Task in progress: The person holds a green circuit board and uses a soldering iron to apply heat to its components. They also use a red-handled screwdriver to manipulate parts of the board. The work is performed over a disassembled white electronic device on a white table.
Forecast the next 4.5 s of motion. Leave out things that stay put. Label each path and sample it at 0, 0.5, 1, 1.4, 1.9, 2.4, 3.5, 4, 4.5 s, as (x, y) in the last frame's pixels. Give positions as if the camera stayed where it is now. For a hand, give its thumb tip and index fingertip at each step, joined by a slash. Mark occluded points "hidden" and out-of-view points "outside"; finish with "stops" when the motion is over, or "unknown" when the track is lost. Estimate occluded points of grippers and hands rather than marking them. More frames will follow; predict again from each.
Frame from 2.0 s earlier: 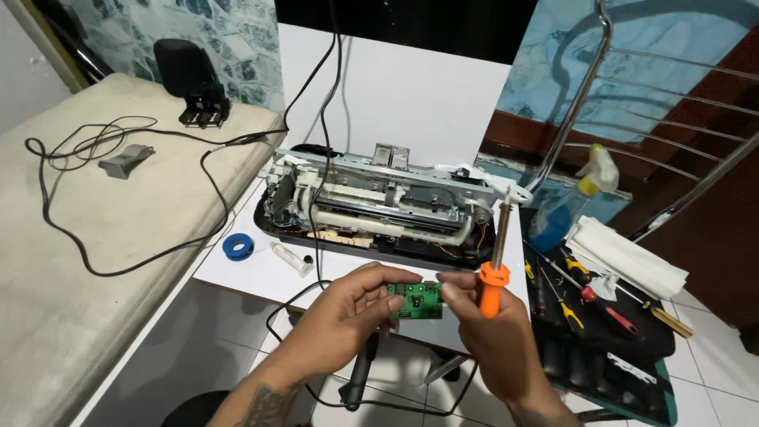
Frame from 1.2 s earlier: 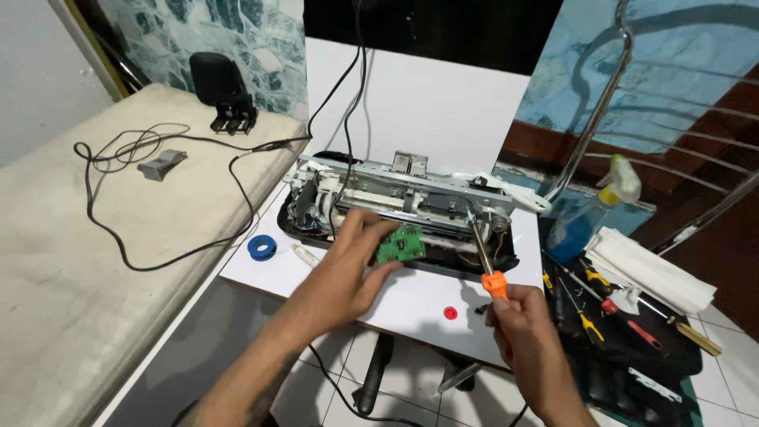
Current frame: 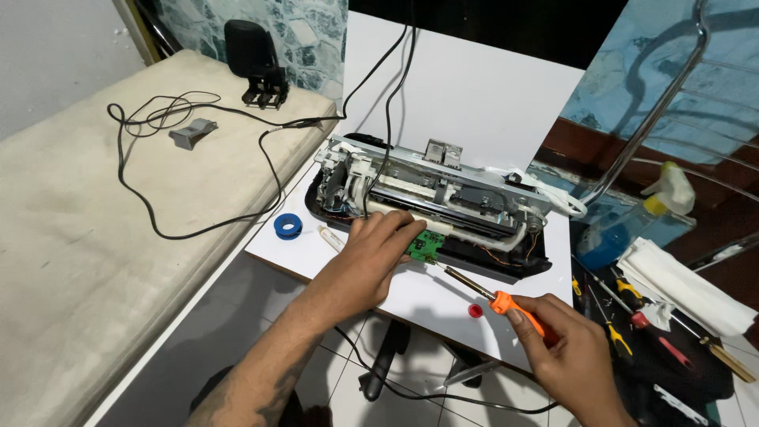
left hand: (397, 254)/(423, 225) (395, 255)/(421, 227) (401, 256)/(421, 227) (399, 257)/(420, 228) (419, 268)/(420, 233) stops

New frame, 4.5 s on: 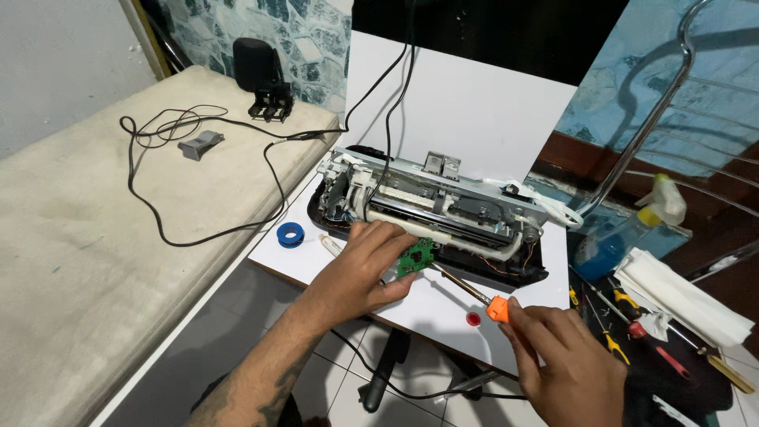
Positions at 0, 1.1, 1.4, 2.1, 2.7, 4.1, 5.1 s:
orange-handled soldering iron: (499, 310) (512, 307) (512, 307) (513, 305) (515, 307) (516, 308) (510, 311)
right hand: (507, 324)/(508, 305) (526, 320)/(519, 305) (526, 319)/(519, 305) (527, 319)/(522, 304) (533, 318)/(523, 303) (531, 320)/(523, 304) (524, 323)/(519, 304)

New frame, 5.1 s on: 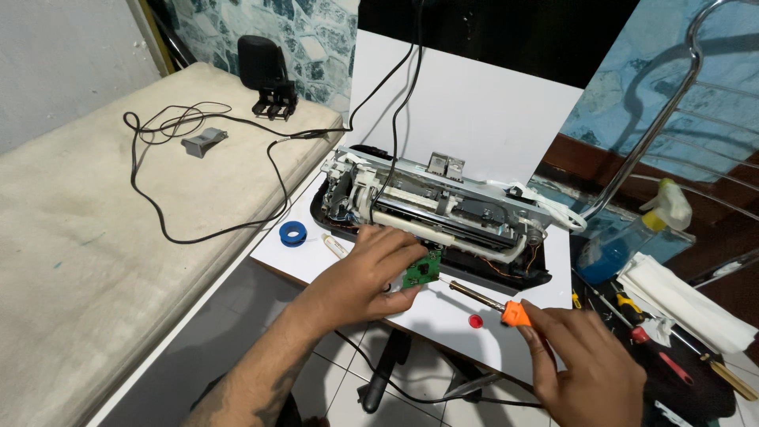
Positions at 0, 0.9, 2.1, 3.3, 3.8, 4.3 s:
small green circuit board: (421, 268) (422, 259) (421, 263) (465, 277) (467, 286) (467, 284)
orange-handled soldering iron: (514, 313) (522, 312) (516, 313) (559, 296) stops
left hand: (421, 288)/(427, 256) (420, 281)/(426, 242) (421, 283)/(426, 245) (465, 293)/(466, 273) (469, 297)/(467, 282) (466, 295)/(466, 280)
right hand: (528, 326)/(523, 307) (537, 322)/(535, 304) (527, 327)/(528, 305) (506, 299)/(498, 302) (499, 293)/(494, 295) (505, 297)/(496, 300)

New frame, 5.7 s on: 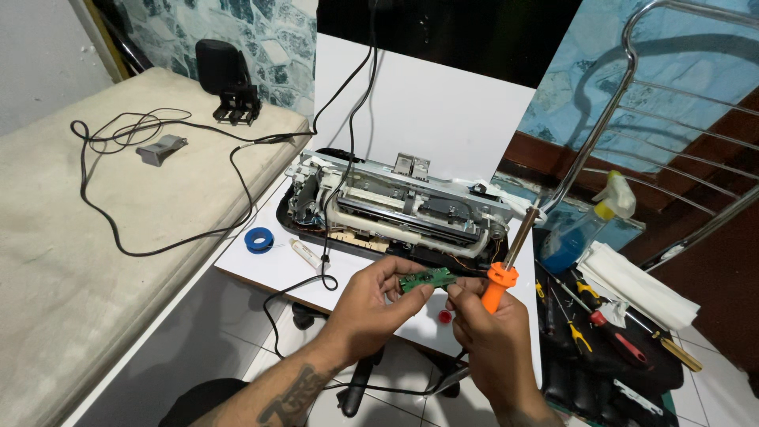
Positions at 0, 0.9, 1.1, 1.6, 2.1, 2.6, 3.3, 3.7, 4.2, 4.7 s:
small green circuit board: (427, 281) (417, 260) (421, 260) (416, 266) (413, 265) (418, 270) (443, 299) (443, 300) (440, 293) (437, 285)
orange-handled soldering iron: (502, 276) (530, 285) (530, 284) (529, 286) (528, 290) (522, 293) (511, 297) (511, 298) (514, 295) (496, 306)
left hand: (429, 289)/(427, 274) (408, 264)/(414, 271) (412, 265)/(415, 273) (404, 260)/(419, 272) (400, 257)/(419, 271) (401, 261)/(419, 278) (426, 296)/(431, 287) (429, 303)/(433, 291) (425, 297)/(433, 299) (429, 295)/(433, 290)
right hand: (455, 288)/(453, 294) (475, 286)/(493, 313) (482, 284)/(482, 293) (481, 287)/(469, 291) (477, 292)/(475, 307) (474, 300)/(473, 307) (463, 303)/(460, 296) (463, 305)/(460, 292) (463, 293)/(466, 298) (444, 292)/(454, 277)

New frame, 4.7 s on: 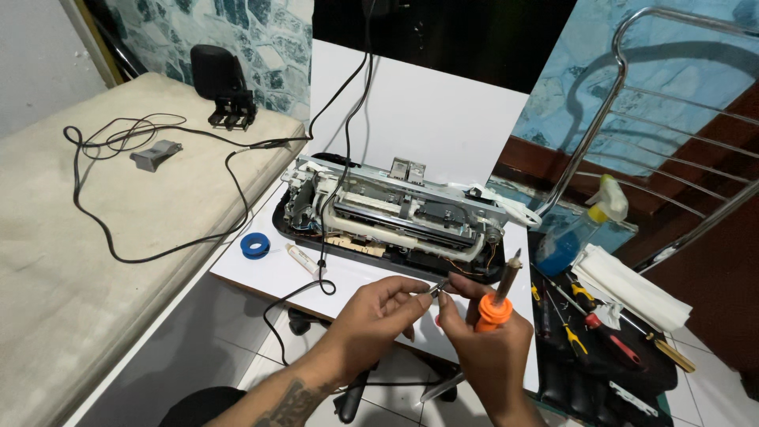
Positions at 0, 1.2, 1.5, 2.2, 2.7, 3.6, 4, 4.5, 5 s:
small green circuit board: (435, 289) (302, 205) (326, 219) (364, 244) (367, 245) (378, 245) (384, 256) (377, 255) (394, 269)
orange-handled soldering iron: (495, 310) (433, 409) outside (389, 421) stops
thin red-handled screwdriver: hidden (546, 314) (546, 314) (546, 314) (546, 314) (546, 314) (549, 294) (569, 304) (549, 280)
left hand: (428, 299)/(432, 294) (284, 216)/(301, 194) (305, 222)/(333, 230) (343, 248)/(361, 216) (347, 239)/(366, 212) (357, 237)/(380, 216) (397, 276)/(395, 231) (392, 271)/(391, 228) (416, 289)/(414, 244)
right hand: (442, 296)/(452, 281) (425, 407)/(422, 405) outside (375, 426)/outside outside (594, 298)/(595, 301) (547, 315)/(559, 313) (565, 318)/(575, 306) (557, 295)/(549, 285)

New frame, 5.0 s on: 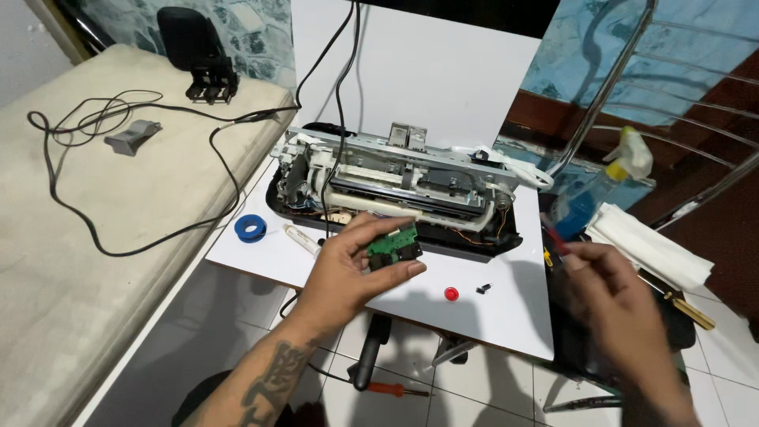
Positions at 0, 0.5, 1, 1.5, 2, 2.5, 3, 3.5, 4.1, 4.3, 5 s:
small green circuit board: (393, 248) (401, 259) (405, 268) (409, 272) (404, 263) (411, 262) (418, 264) (404, 253) (377, 240) stops
thin red-handled screwdriver: (562, 248) (463, 272) (463, 275) (461, 275) (472, 268) (452, 272) (452, 267) (460, 270) (429, 280) (424, 278) (429, 268)
left hand: (417, 269)/(413, 219) (424, 281)/(408, 229) (433, 287)/(412, 232) (432, 293)/(425, 247) (423, 288)/(417, 242) (408, 280)/(427, 253) (438, 298)/(417, 227) (416, 283)/(401, 203) (384, 267)/(390, 213) (380, 261)/(391, 211) (382, 259)/(391, 207)
right hand: (571, 263)/(561, 252) (472, 282)/(458, 275) (472, 277)/(465, 290) (471, 284)/(462, 282) (481, 275)/(468, 275) (455, 281)/(439, 290) (438, 276)/(439, 289) (465, 270)/(445, 289) (441, 293)/(427, 272) (434, 293)/(419, 275) (435, 277)/(422, 269)

